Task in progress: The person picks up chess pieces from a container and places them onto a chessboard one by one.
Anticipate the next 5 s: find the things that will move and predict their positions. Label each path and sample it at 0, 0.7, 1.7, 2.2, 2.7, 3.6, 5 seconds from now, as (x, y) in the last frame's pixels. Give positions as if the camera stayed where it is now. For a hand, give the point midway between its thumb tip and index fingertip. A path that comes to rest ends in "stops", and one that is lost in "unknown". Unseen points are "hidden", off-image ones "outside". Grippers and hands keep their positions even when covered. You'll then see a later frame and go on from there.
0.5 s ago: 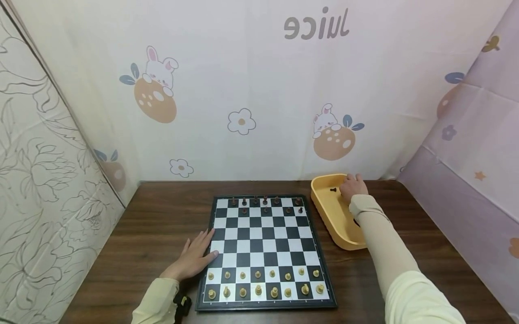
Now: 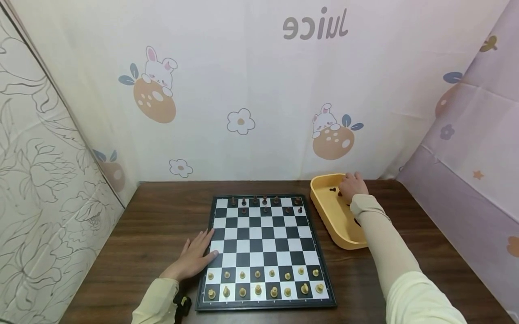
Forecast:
dark brown chess knight: (340, 193) (338, 195) (338, 190) (336, 188) (327, 181) (299, 185) (286, 201)
right hand: (354, 193) (350, 197) (353, 191) (352, 187) (342, 183) (310, 185) (297, 201)

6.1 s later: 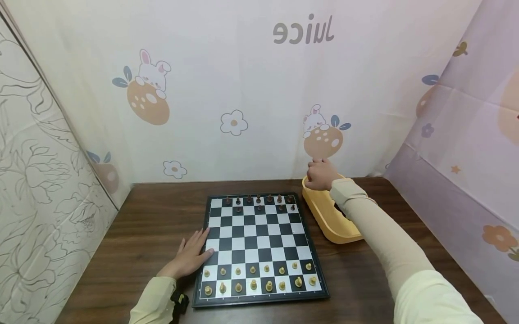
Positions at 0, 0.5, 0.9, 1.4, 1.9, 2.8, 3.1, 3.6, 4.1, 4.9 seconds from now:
dark brown chess pawn: (323, 187) (323, 187) (323, 187) (323, 187) (320, 186) hidden hidden (318, 186) (312, 183) (285, 188)
right hand: (320, 183) (336, 181) (333, 185) (333, 187) (333, 188) (331, 187) (334, 188) (329, 188) (323, 184) (295, 187)

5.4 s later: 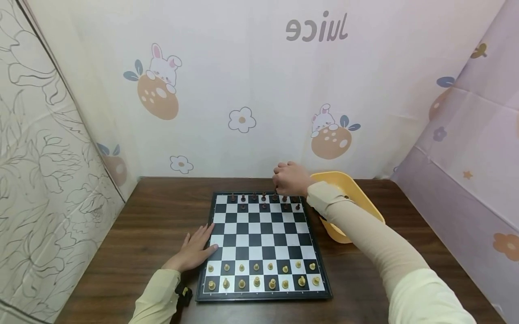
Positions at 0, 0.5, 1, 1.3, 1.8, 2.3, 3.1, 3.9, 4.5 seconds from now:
dark brown chess pawn: (276, 188) (256, 194) (242, 198) (236, 203) (232, 207) stops
right hand: (286, 188) (266, 194) (250, 200) (243, 202) (240, 207) (240, 206) (281, 189) (319, 191) (346, 195)

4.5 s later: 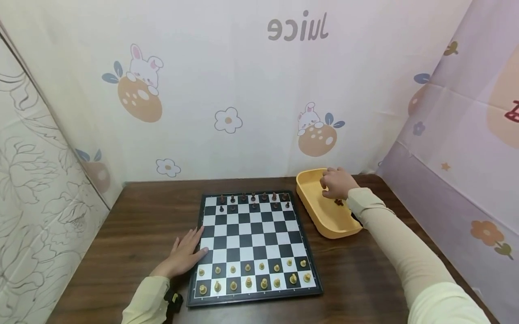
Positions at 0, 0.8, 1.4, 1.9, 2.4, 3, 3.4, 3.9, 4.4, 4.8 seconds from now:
dark brown chess pawn: hidden hidden hidden hidden hidden (330, 190) (323, 184) (314, 180) (283, 188) (272, 193)
right hand: (333, 192) (347, 199) (345, 199) (344, 199) (344, 198) (341, 193) (334, 188) (324, 183) (294, 190) (282, 196)

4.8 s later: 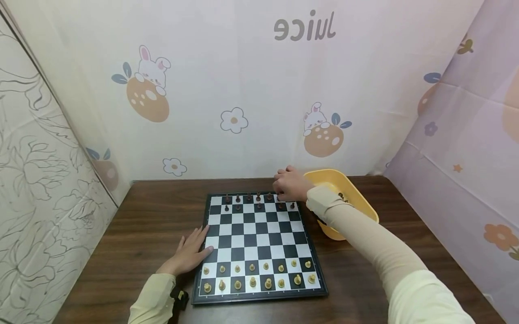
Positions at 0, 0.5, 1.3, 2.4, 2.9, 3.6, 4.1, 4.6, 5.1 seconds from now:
dark brown chess pawn: (277, 193) (271, 201) (271, 206) stops
right hand: (287, 196) (279, 204) (279, 206) (320, 191) (335, 191) (348, 195) stops

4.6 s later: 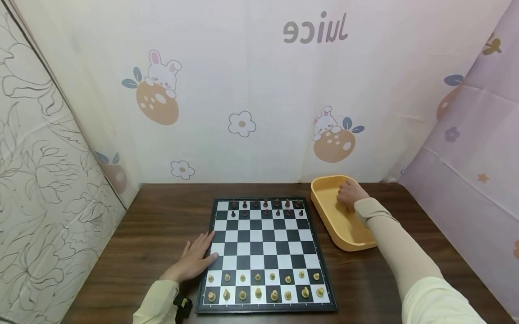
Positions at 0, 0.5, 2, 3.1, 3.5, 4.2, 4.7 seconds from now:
dark brown chess rook: hidden hidden (324, 190) (281, 183) (268, 185) (241, 195) (227, 199)
right hand: (356, 202) (357, 200) (335, 191) (291, 183) (277, 186) (250, 192) (235, 198)

